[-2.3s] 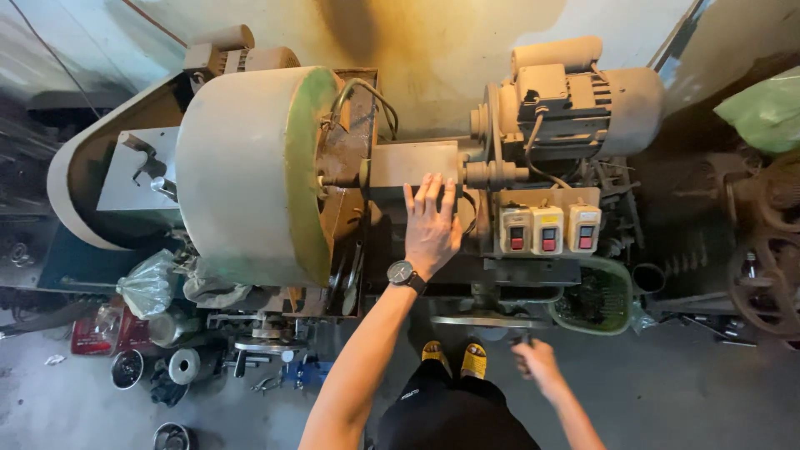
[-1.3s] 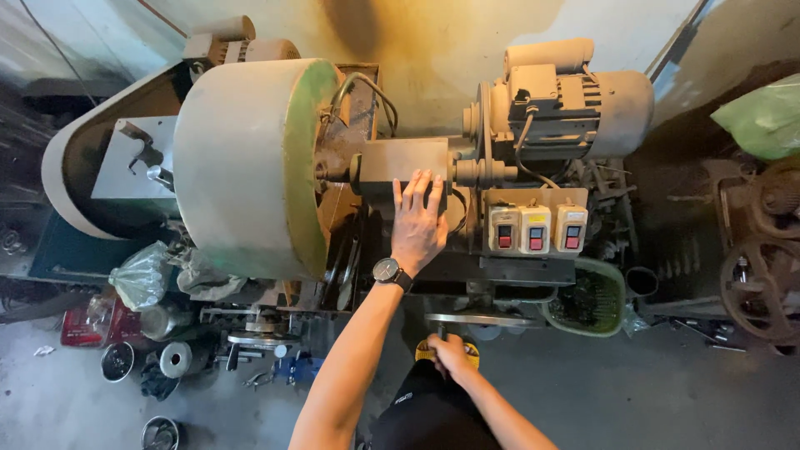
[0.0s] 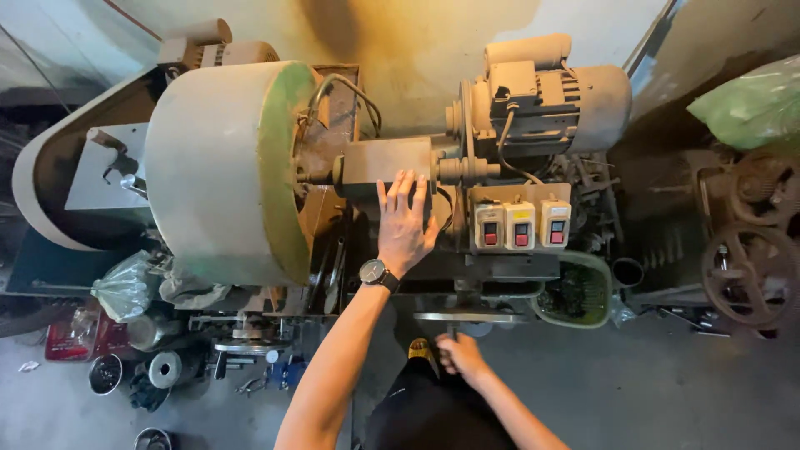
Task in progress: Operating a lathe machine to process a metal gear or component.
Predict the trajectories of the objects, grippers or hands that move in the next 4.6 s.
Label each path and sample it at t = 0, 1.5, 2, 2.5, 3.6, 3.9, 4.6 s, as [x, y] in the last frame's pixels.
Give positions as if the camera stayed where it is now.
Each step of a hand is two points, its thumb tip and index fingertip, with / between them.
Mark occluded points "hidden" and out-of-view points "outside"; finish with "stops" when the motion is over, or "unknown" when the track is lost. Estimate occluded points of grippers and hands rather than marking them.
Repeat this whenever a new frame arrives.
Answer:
left hand: [432, 218]/[422, 174] [246, 336]/[219, 345] [259, 341]/[238, 361] [447, 245]/[448, 213] [428, 212]/[427, 179] [437, 212]/[436, 179] [434, 217]/[432, 179]
right hand: [441, 341]/[442, 342] [331, 368]/[331, 356] [404, 342]/[406, 336] [505, 343]/[520, 333] [413, 331]/[416, 346] [481, 336]/[483, 345] [435, 332]/[436, 342]

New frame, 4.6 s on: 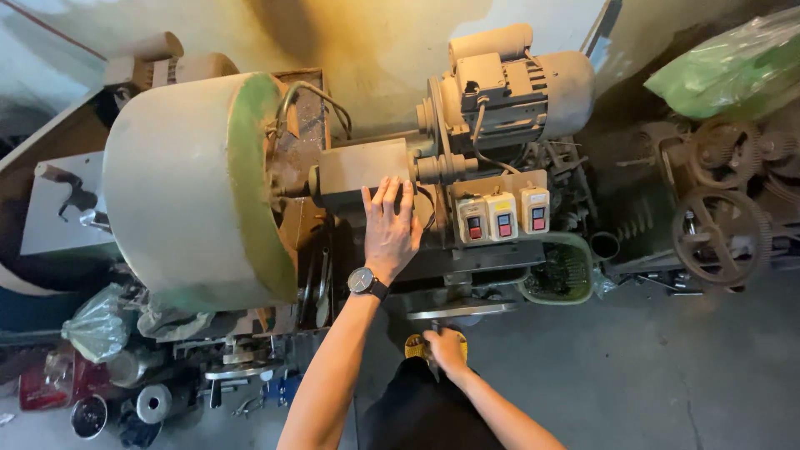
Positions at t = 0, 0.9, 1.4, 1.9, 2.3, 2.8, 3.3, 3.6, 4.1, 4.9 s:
large metal handwheel with crank handle: [460, 312] [462, 309] [464, 312] [468, 313] [467, 313] [439, 315] [463, 309] [474, 307] [467, 306] [465, 309]
left hand: [414, 219]/[408, 182] [423, 223]/[418, 180] [412, 224]/[404, 184] [427, 224]/[416, 183] [425, 224]/[414, 188] [430, 221]/[419, 179] [445, 222]/[434, 176] [435, 220]/[425, 179] [428, 216]/[419, 177] [422, 219]/[412, 179]
right hand: [428, 332]/[430, 343] [506, 323]/[512, 334] [409, 336]/[414, 349] [505, 325]/[511, 332] [472, 333]/[476, 342] [405, 339]/[404, 340] unknown

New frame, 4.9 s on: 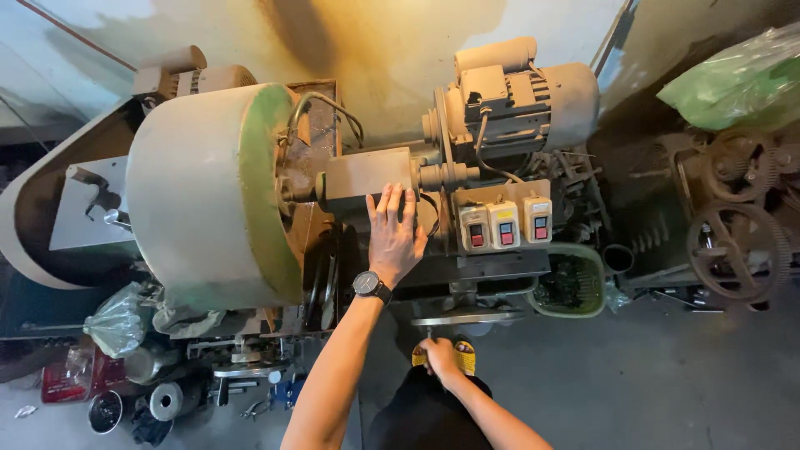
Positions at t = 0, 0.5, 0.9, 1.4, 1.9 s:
right hand: [423, 341]/[425, 351] [492, 339]/[496, 345] [503, 338]/[506, 348] [420, 343]/[423, 356] [512, 334]/[519, 347]

